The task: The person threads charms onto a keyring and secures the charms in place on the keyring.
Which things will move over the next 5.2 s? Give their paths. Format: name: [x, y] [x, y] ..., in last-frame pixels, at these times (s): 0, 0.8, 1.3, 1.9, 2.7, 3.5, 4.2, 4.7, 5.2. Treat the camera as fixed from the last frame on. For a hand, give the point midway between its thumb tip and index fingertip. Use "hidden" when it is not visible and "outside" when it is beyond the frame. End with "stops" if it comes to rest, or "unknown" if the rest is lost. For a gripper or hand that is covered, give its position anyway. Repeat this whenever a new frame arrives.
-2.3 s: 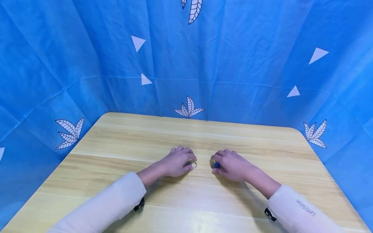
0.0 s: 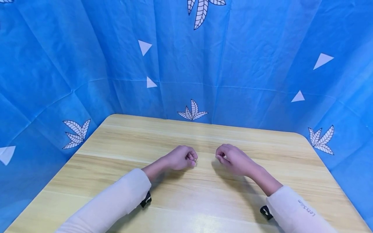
metal keyring with silver key: [194, 161] [202, 142] [209, 140] [211, 140] [211, 141] [212, 142] [216, 142] stops
left hand: [193, 163] [201, 141] [208, 139] [209, 140] [208, 139] [209, 140] [214, 142] stops
right hand: [215, 157] [212, 144] [213, 143] [214, 143] [215, 143] [216, 143] [217, 141] stops

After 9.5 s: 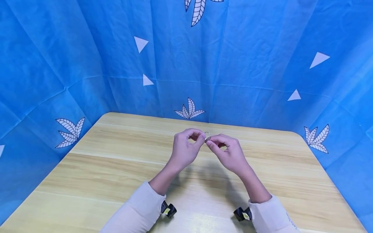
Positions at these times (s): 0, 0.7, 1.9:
metal keyring with silver key: [207, 137] [206, 138] [203, 163]
small blue charm: [209, 139] [210, 140] [214, 162]
left hand: [203, 136] [201, 137] [197, 162]
right hand: [205, 144] [206, 147] [207, 167]

